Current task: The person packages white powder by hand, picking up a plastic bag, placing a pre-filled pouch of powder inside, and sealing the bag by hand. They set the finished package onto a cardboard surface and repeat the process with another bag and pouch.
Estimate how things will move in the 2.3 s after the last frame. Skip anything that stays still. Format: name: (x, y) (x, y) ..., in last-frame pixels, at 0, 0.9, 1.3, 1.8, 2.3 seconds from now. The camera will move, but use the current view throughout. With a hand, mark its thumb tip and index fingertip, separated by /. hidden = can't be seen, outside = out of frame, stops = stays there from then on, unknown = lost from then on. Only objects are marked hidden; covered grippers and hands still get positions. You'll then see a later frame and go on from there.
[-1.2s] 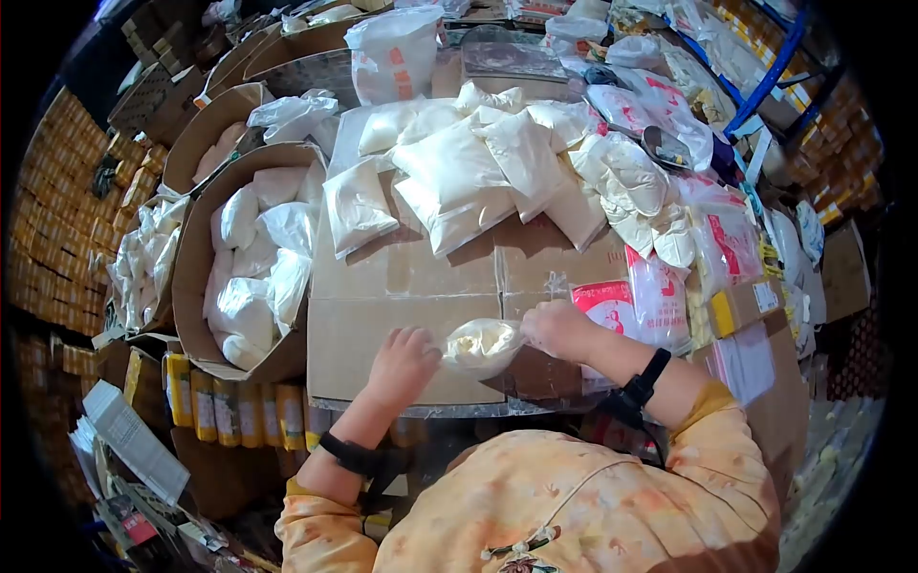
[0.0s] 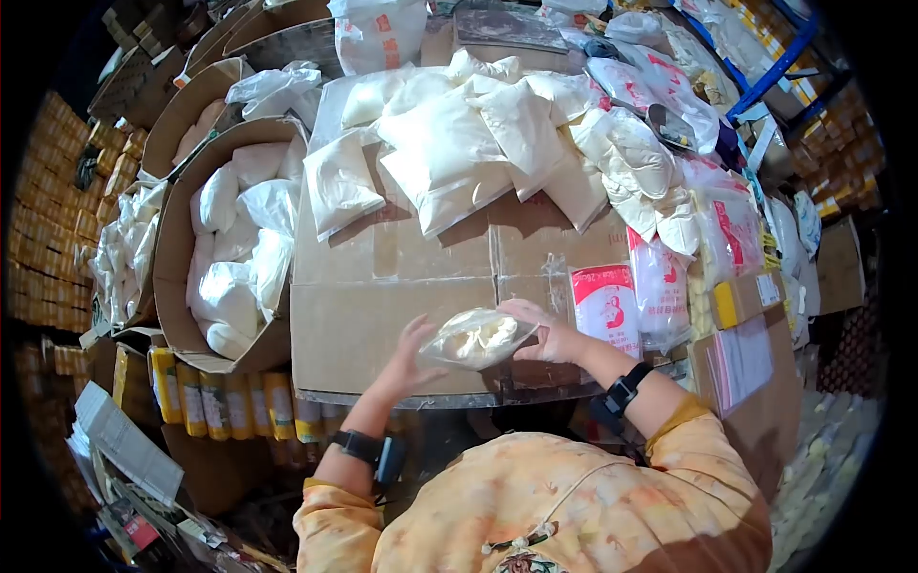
clear zip bag with white powder pouch: (478, 340) (468, 338) (445, 343) (447, 350) (448, 352)
left hand: (446, 371)/(439, 329) (425, 337)/(426, 334) (417, 338)/(418, 340) (412, 336)/(416, 338) (419, 341)/(420, 340)
right hand: (518, 352)/(503, 310) (509, 319)/(506, 311) (441, 345)/(440, 321) (430, 335)/(436, 331) (427, 339)/(435, 335)

